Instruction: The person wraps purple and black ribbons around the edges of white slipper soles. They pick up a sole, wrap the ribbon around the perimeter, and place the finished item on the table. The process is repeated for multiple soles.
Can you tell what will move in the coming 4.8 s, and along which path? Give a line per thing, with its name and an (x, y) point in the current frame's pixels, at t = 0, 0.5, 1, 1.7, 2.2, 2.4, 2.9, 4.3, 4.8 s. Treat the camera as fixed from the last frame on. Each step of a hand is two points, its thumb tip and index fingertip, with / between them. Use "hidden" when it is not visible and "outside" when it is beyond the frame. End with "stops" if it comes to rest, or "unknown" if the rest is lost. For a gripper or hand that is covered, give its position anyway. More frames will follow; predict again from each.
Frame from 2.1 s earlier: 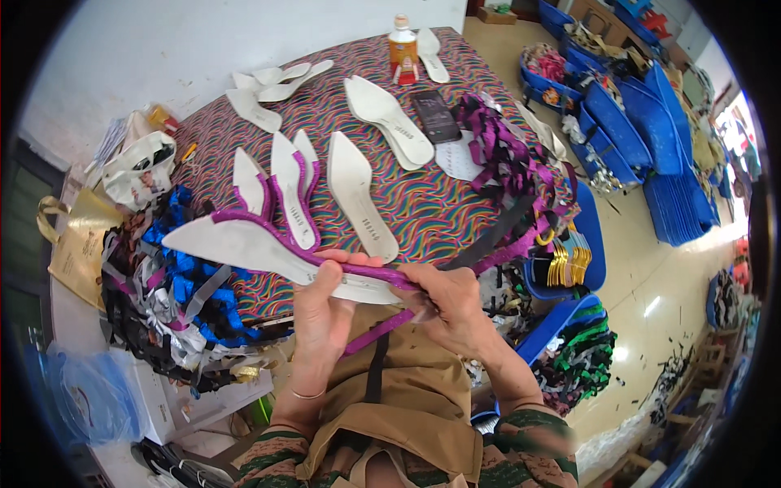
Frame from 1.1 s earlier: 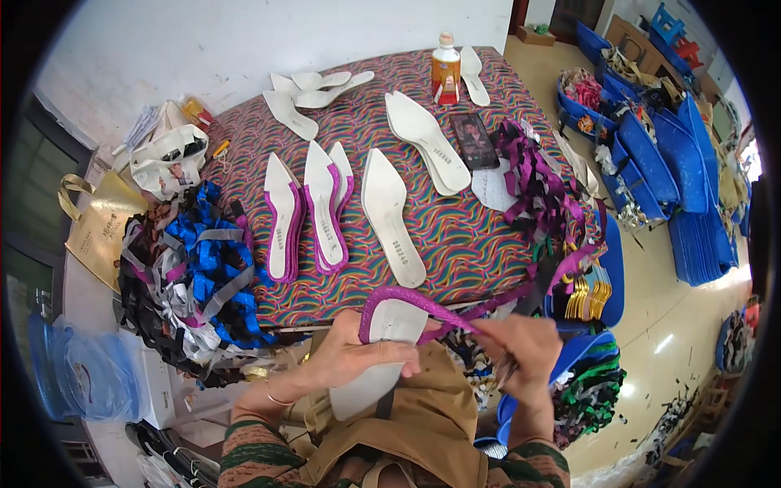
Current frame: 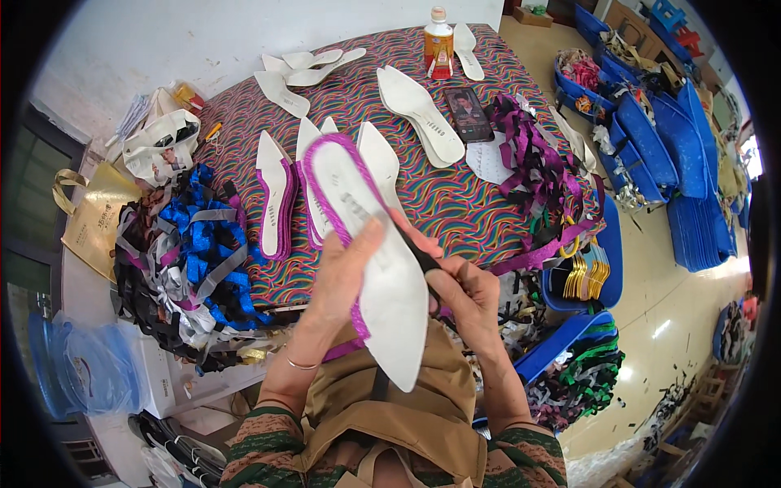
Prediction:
white pointed slipper sole: (372, 254) (343, 224) (383, 230) (381, 242) (381, 263) (396, 276) (417, 312) (387, 261) (371, 274)
purple ribbon with black backing: (423, 259) (471, 249) (477, 198) (490, 214) (474, 220) stops
small metal thread snips: hidden hidden hidden (446, 229) (452, 284) hidden hidden hidden hidden
left hand: (376, 216)/(402, 222) (316, 179)/(343, 183) (353, 195)/(373, 197) (355, 208)/(378, 208) (405, 249)/(405, 246) (429, 270)/(429, 261) (448, 319)/(451, 315) (375, 226)/(421, 209) (358, 204)/(401, 215)
right hand: (431, 276)/(426, 270) (551, 272)/(550, 270) (486, 224)/(477, 224) (453, 233)/(440, 236) (431, 281)/(444, 289) (443, 270)/(441, 266) (421, 234)/(429, 241) (427, 295)/(432, 297) (421, 323)/(433, 321)

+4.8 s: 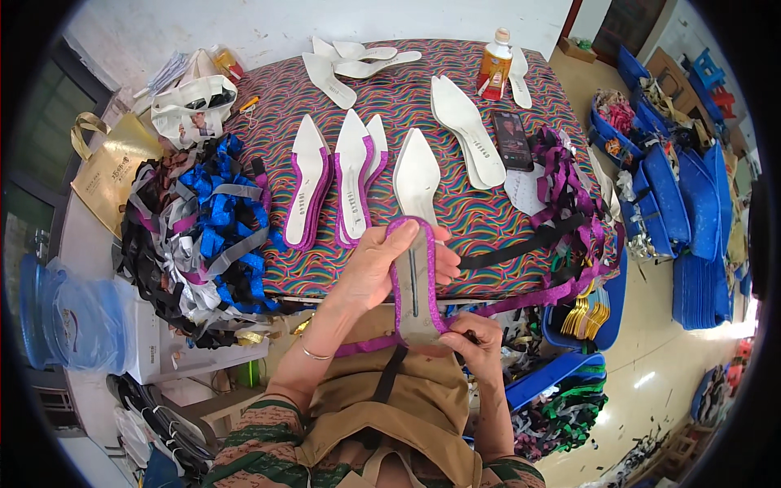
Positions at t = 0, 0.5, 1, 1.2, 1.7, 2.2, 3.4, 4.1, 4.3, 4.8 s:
white pointed slipper sole: (417, 290) (379, 309) (350, 173) stops
white pointed slipper sole: (416, 185) (416, 185) (416, 185) (424, 197) (444, 195) (544, 219) (390, 241) (384, 346) (389, 338) (403, 337)
white pointed slipper sole: hidden hidden hidden hidden hidden (365, 177) (419, 179) stops
purple ribbon with black backing: (512, 251) (512, 251) (512, 251) (512, 251) (512, 251) (512, 251) (505, 275) (458, 260) (452, 266) (455, 271)
small metal thread snips: hidden hidden hidden hidden hidden (638, 209) hidden (492, 273) (484, 288) hidden
left hand: (405, 214)/(443, 232) (317, 262)/(332, 258) (379, 219)/(381, 202) (393, 177)/(392, 156) (391, 134)/(410, 136) (354, 108)/(362, 122) (405, 212)/(411, 204) (412, 282)/(418, 276) (412, 275)/(418, 267) (419, 276)/(421, 264)
right hand: (438, 340)/(449, 339) (480, 312)/(479, 308) (471, 231)/(474, 223) (430, 160)/(436, 152) (416, 159)/(426, 144) (591, 170)/(599, 158) (495, 275)/(494, 264) (456, 268)/(456, 261) (449, 280)/(451, 271) (454, 290)/(453, 277)

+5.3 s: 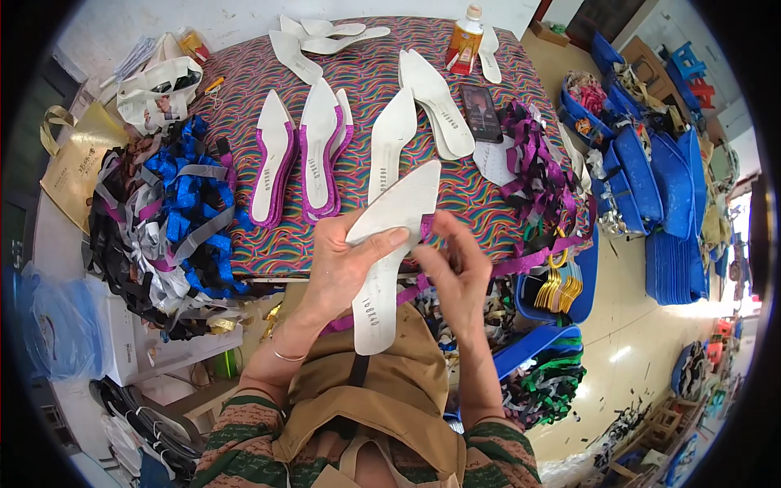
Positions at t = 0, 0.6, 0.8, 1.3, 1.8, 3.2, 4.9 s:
white pointed slipper sole: (388, 256) (388, 252) (413, 225) (389, 225) (403, 246) (324, 238) (362, 282)
purple ribbon with black backing: (426, 227) (414, 263) (438, 228) (420, 253) (420, 260) (416, 257) (393, 275)
left hand: (402, 233)/(406, 221) (404, 226)/(414, 208) (404, 235)/(415, 218) (391, 232)/(411, 249) (419, 276)/(427, 261) (391, 293)/(399, 285) (367, 188)/(386, 209)
right hand: (419, 246)/(431, 216) (398, 278)/(400, 291) (424, 242)/(430, 269) (417, 277)/(420, 256) (427, 246)/(431, 244) (429, 285)/(425, 268) (401, 296)/(391, 284)

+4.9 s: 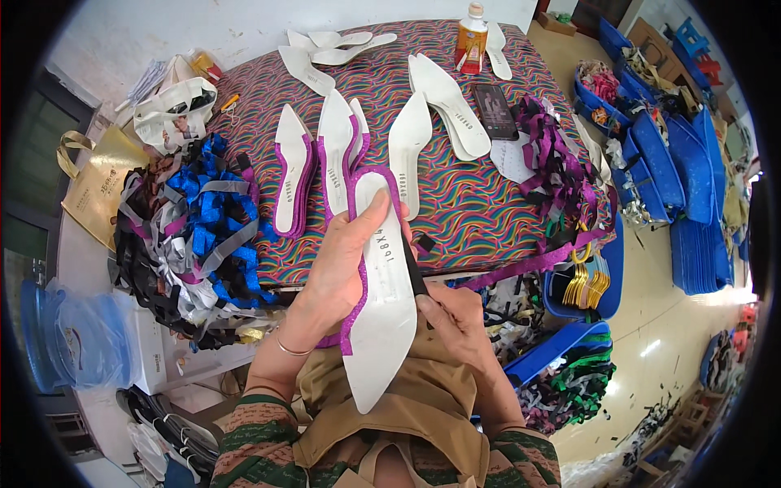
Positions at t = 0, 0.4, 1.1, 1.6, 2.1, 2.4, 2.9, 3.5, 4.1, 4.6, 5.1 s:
white pointed slipper sole: (382, 287) (404, 264) (379, 226) (390, 228) (395, 239) (395, 246) (419, 281) (404, 270) (424, 290) (428, 289) (422, 275)
purple ribbon with black backing: (416, 278) (432, 245) (470, 251) (480, 218) (487, 217) (520, 229) stops
small metal thread snips: hidden (463, 266) hidden hidden (441, 233) (469, 229) (464, 257) (459, 287) (484, 225) (504, 223) (492, 212)
left hand: (382, 194)/(402, 214) (406, 221)/(426, 227) (369, 180)/(390, 187) (375, 191)/(392, 194) (375, 200)/(393, 202) (391, 210)/(408, 215) (451, 283)/(454, 279) (416, 242)/(430, 261) (454, 288)/(444, 279) (454, 296)/(442, 284) (413, 240)/(456, 256)
right hand: (422, 299)/(413, 287) (431, 267)/(425, 243) (525, 275)/(523, 262) (454, 253)/(437, 256) (451, 248)/(440, 245) (454, 235)/(446, 251) (451, 242)/(457, 248) (431, 300)/(434, 303) (462, 225)/(465, 242) (476, 221)/(471, 238) (464, 204)/(468, 221)

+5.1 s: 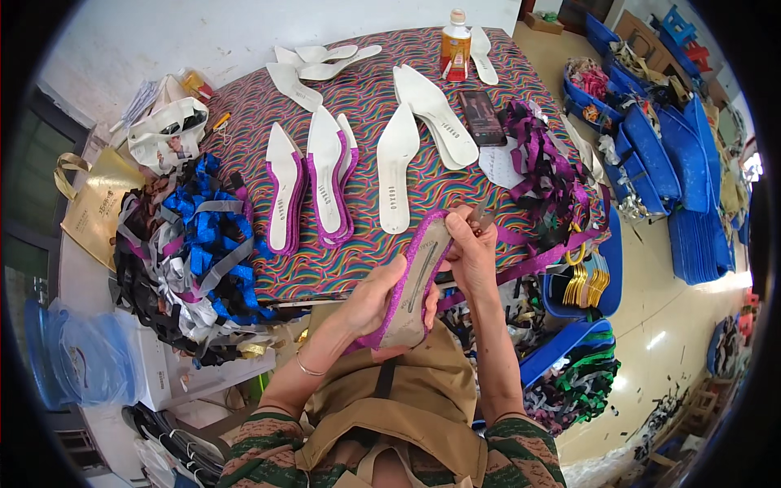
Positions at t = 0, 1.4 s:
white pointed slipper sole: (412, 287) (395, 286)
left hand: (401, 254)/(445, 266) (384, 249)/(407, 232)

